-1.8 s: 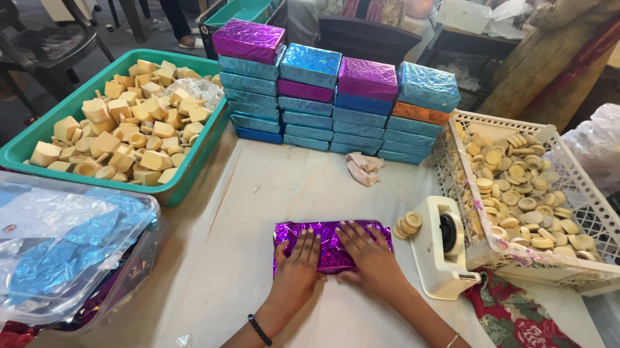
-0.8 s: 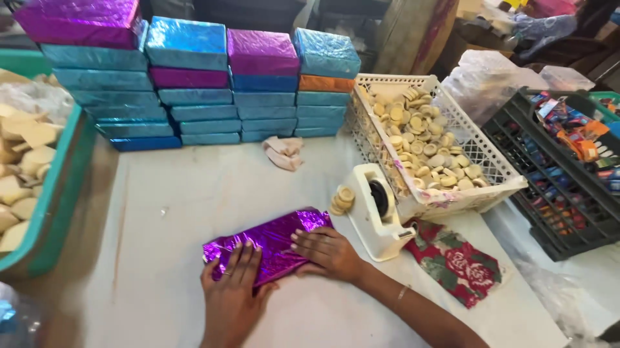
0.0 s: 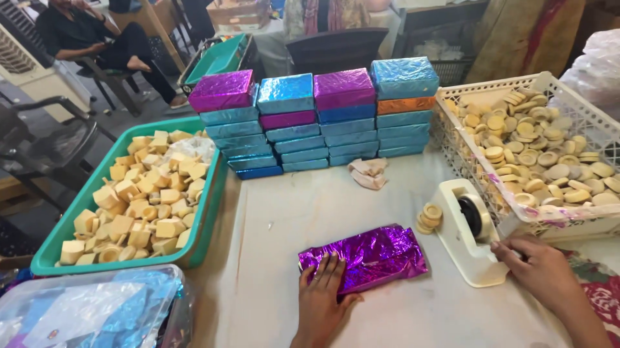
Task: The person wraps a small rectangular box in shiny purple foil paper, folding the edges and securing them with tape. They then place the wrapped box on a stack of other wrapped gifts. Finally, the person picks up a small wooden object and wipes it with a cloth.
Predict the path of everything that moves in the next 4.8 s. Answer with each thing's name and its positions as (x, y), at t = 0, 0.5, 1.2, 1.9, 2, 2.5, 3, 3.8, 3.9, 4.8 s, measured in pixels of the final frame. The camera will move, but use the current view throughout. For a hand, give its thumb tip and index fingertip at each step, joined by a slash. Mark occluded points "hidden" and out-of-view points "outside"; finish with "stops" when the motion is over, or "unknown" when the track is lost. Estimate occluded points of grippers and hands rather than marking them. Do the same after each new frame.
box wrapped in shiny purple foil: (362, 258) (366, 261) (364, 261) (357, 263) (355, 264) (358, 264) (360, 264) (370, 272) (372, 273) (391, 272)
left hand: (363, 297)/(340, 260) (367, 297)/(345, 258) (367, 300)/(346, 259) (363, 301)/(344, 260) (362, 300)/(343, 260) (364, 300)/(344, 261) (361, 295)/(345, 262) (334, 278)/(326, 251) (319, 267)/(306, 248) (370, 296)/(360, 263)
right hand: (497, 248)/(501, 250) (518, 248)/(506, 247) (538, 277)/(539, 275) (370, 264)/(360, 238) (366, 263)/(357, 242) (364, 260)/(363, 239) (373, 269)/(373, 233) (376, 261)/(374, 228) (379, 252)/(389, 258) (436, 250)/(421, 218)

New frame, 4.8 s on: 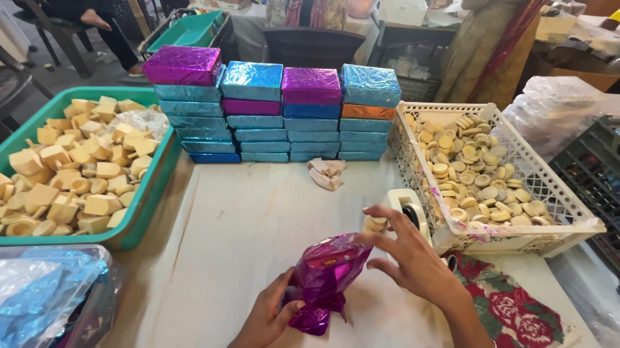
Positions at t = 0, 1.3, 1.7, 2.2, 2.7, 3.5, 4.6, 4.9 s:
box wrapped in shiny purple foil: (326, 278) (324, 281) (320, 293) (325, 289) (320, 290) (320, 289) (320, 285) (316, 282)
left hand: (302, 301)/(298, 267) (338, 265)/(322, 226) (361, 262)/(346, 255) (357, 253)/(356, 252) (352, 255)/(354, 243) (354, 259)/(355, 248) (344, 250)/(347, 240) (341, 243)/(343, 234)
right hand: (368, 262)/(358, 230) (345, 279)/(353, 226) (349, 275)/(362, 226) (353, 272)/(365, 260) (353, 271)/(362, 259) (357, 267)/(362, 259) (341, 293)/(345, 291) (337, 298)/(337, 301)

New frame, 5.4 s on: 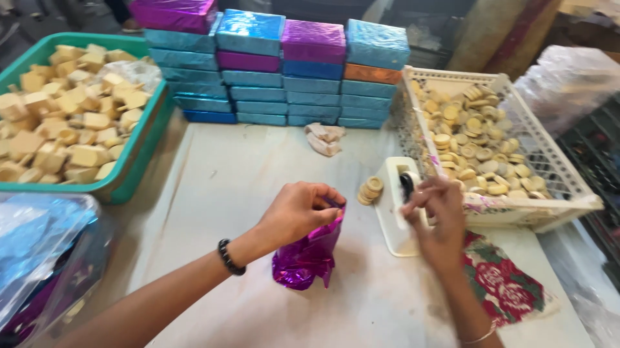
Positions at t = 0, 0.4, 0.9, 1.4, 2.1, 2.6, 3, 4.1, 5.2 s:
box wrapped in shiny purple foil: (309, 247) (314, 244) (321, 242) (322, 243) (308, 246) (311, 231) (310, 229) (311, 234) (314, 236)
left hand: (339, 214)/(342, 205) (337, 215)/(342, 203) (335, 215)/(339, 202) (343, 215)/(350, 205) (350, 216)/(357, 204) (297, 264)/(268, 198) (300, 251)/(291, 226) (314, 254)/(298, 210) (296, 217)/(300, 191)
right hand: (402, 208)/(414, 198) (486, 188)/(484, 193) (497, 192)/(500, 198) (504, 214)/(520, 196) (330, 253)/(328, 214) (329, 242)/(330, 187) (347, 227)/(323, 181) (328, 254)/(339, 188) (326, 220)/(325, 213)

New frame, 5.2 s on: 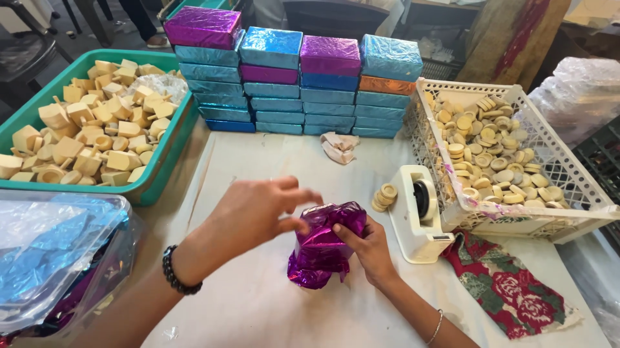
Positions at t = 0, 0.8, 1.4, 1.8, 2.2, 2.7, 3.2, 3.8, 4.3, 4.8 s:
box wrapped in shiny purple foil: (325, 243) (326, 239) (326, 236) (319, 236) stops
left hand: (309, 222)/(313, 196) (318, 234)/(289, 192) (325, 226)/(320, 217) (320, 222)/(318, 216) (322, 221)/(320, 217) (309, 220)/(289, 207) (306, 219)/(300, 214) (302, 207)/(292, 206) (285, 203)/(293, 197) (302, 214)/(310, 207)
right hand: (338, 227)/(337, 219) (337, 224)/(337, 217) (342, 193)/(346, 177) (341, 226)/(350, 210) (342, 230)/(340, 220) (338, 228)/(335, 221) (337, 229)/(334, 223) (339, 235)/(332, 223) (325, 245)/(314, 219) (326, 243)/(318, 218)

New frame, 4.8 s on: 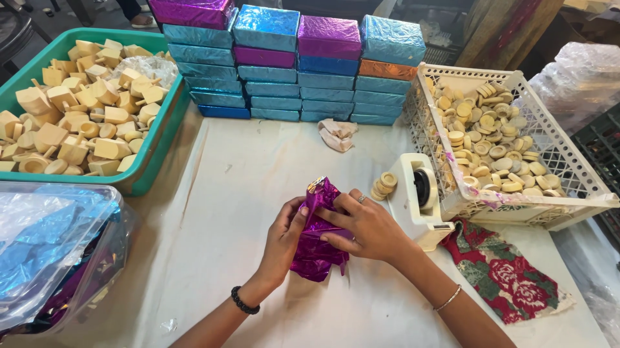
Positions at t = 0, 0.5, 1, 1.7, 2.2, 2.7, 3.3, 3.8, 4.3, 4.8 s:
box wrapped in shiny purple foil: (319, 230) (322, 233) (324, 236) (319, 239) (321, 235) (325, 241) (323, 241) (329, 235) (322, 233) (315, 231)
left hand: (303, 208)/(310, 200) (318, 212)/(318, 205) (318, 214)/(316, 208) (309, 205)/(313, 190) (318, 202)/(314, 194) (312, 207)/(316, 202) (312, 231)/(311, 208) (315, 236)/(311, 215) (310, 237)/(304, 217) (314, 242)/(306, 227)
right hand: (327, 238)/(319, 212) (351, 220)/(337, 202) (345, 216)/(337, 201) (355, 208)/(341, 198) (338, 202)/(340, 193) (339, 209)/(345, 207) (361, 225)/(351, 216) (448, 219)/(447, 217) (440, 237)/(441, 236) (330, 218)/(342, 229)

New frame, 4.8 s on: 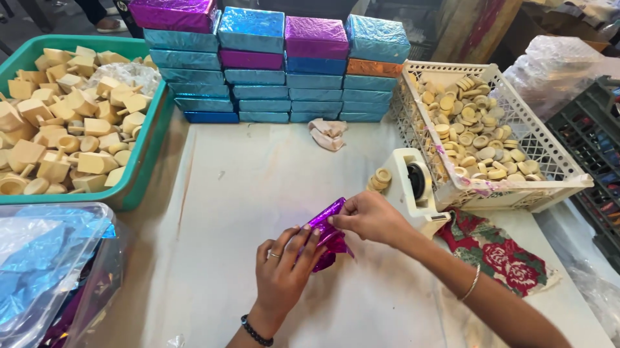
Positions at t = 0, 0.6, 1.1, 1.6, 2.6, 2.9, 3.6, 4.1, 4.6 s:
box wrapped in shiny purple foil: (323, 235) (317, 230) (313, 227) (286, 208) (304, 205) (304, 202) (311, 201) (324, 188) (312, 187)
left hand: (321, 246)/(313, 231) (312, 239)/(301, 220) (295, 228)/(280, 204) (293, 230)/(261, 213) (286, 235)/(282, 223) (288, 245)/(285, 238) (280, 218)/(280, 209) (297, 153)/(290, 133) (303, 180)/(290, 171)
right hand: (333, 220)/(345, 230) (323, 220)/(354, 218) (347, 245)/(352, 246) (441, 324)/(455, 319) (322, 240)/(324, 230) (300, 186)/(289, 174) (334, 183)/(330, 176) (341, 167)/(329, 170) (328, 207)/(321, 205)

